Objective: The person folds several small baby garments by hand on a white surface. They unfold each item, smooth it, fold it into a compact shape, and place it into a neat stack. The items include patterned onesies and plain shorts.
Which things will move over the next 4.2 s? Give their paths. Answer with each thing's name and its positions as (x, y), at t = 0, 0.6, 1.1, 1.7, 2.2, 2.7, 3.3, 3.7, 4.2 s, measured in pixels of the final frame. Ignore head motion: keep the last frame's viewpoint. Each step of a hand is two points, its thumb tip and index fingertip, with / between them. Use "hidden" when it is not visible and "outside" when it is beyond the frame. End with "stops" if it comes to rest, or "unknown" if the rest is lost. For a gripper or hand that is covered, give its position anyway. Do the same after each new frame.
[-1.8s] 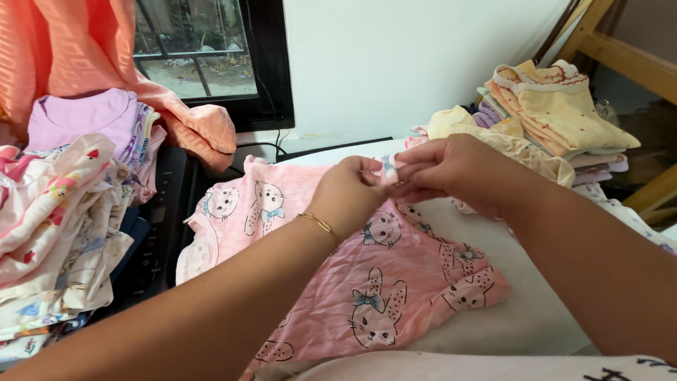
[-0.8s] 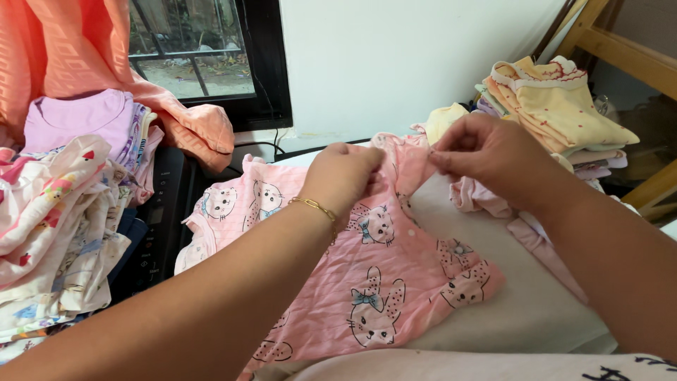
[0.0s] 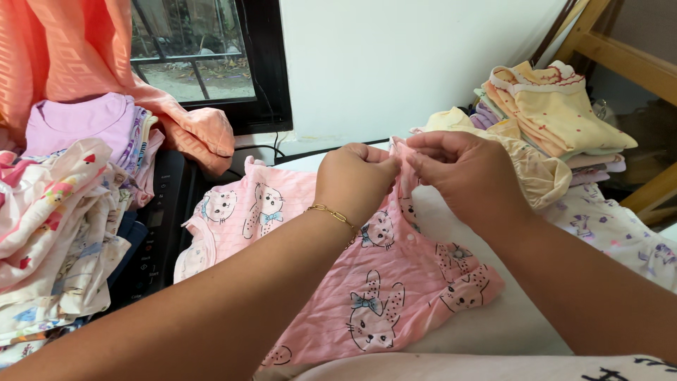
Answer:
pink bunny-print baby romper: (341, 271) (335, 272) (317, 264) (319, 257) (299, 168) (294, 160) (316, 133) (330, 31) (357, 228)
left hand: (397, 159)/(392, 168) (382, 170)/(386, 162) (220, 192)/(203, 209) (206, 151)/(201, 152) (79, 0)/(70, 7) (57, 6)/(51, 16) (119, 8)/(125, 20) (111, 38)/(103, 37) (204, 273)/(205, 262)
right hand: (409, 153)/(408, 144) (417, 157)/(418, 150) (432, 154)/(438, 145) (408, 191)/(408, 179) (472, 114)/(449, 115) (455, 91)/(427, 100) (471, 33)/(455, 42) outside/(483, 2) (519, 214)/(498, 215)

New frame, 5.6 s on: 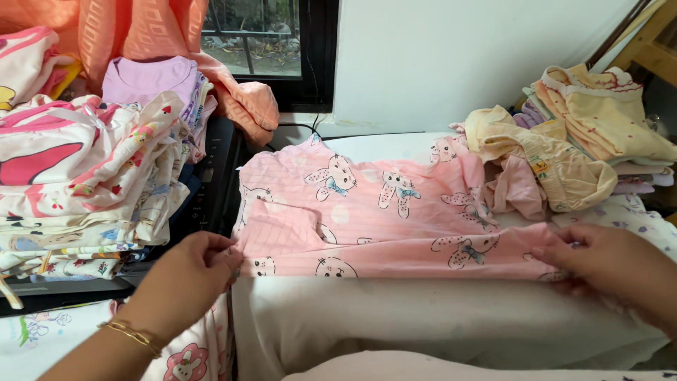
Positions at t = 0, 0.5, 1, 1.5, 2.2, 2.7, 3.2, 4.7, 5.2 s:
left hand: (246, 249)/(231, 249) (289, 151)/(285, 148) (313, 157)/(316, 126) (294, 159)/(272, 144) (246, 196)/(246, 176) (239, 164)/(229, 177) (250, 166)/(233, 177) (286, 215)/(249, 183) (394, 191)/(389, 184)
right hand: (540, 254)/(551, 254) (457, 145)/(451, 139) (475, 157)/(480, 147) (475, 155)/(480, 142) (506, 192)/(509, 183) (506, 133)/(515, 130) (480, 171)/(497, 171) (436, 220)/(446, 191) (534, 263)/(525, 273)

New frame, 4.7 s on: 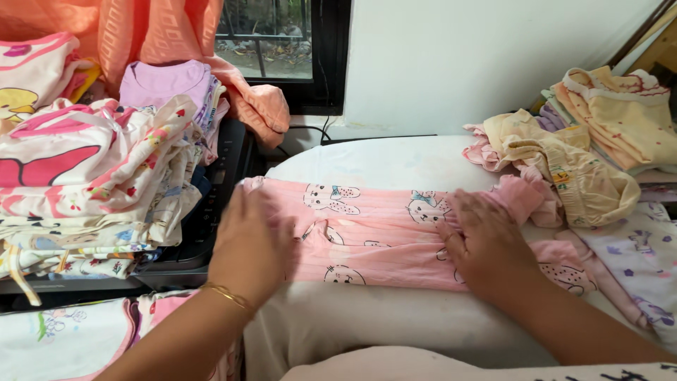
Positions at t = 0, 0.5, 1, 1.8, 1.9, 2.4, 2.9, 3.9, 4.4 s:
pink bunny-print baby romper: (386, 238) (397, 240) (397, 240) (414, 239) (411, 244) (368, 239) (358, 240) (346, 225) (349, 234)
left hand: (292, 218)/(255, 185) (401, 196)/(396, 189) (467, 197)/(459, 188) (503, 176)/(530, 167) (478, 177)/(492, 174) (469, 172)/(440, 183) (440, 190)/(433, 188) (412, 208)/(406, 178) (249, 167)/(249, 147)
right hand: (444, 227)/(454, 197) (543, 273)/(533, 283) (550, 283)/(523, 276) (569, 266)/(567, 258) (542, 264)/(553, 256) (468, 284)/(460, 247) (440, 276)/(437, 241) (453, 212)/(464, 192) (449, 193)/(448, 214)

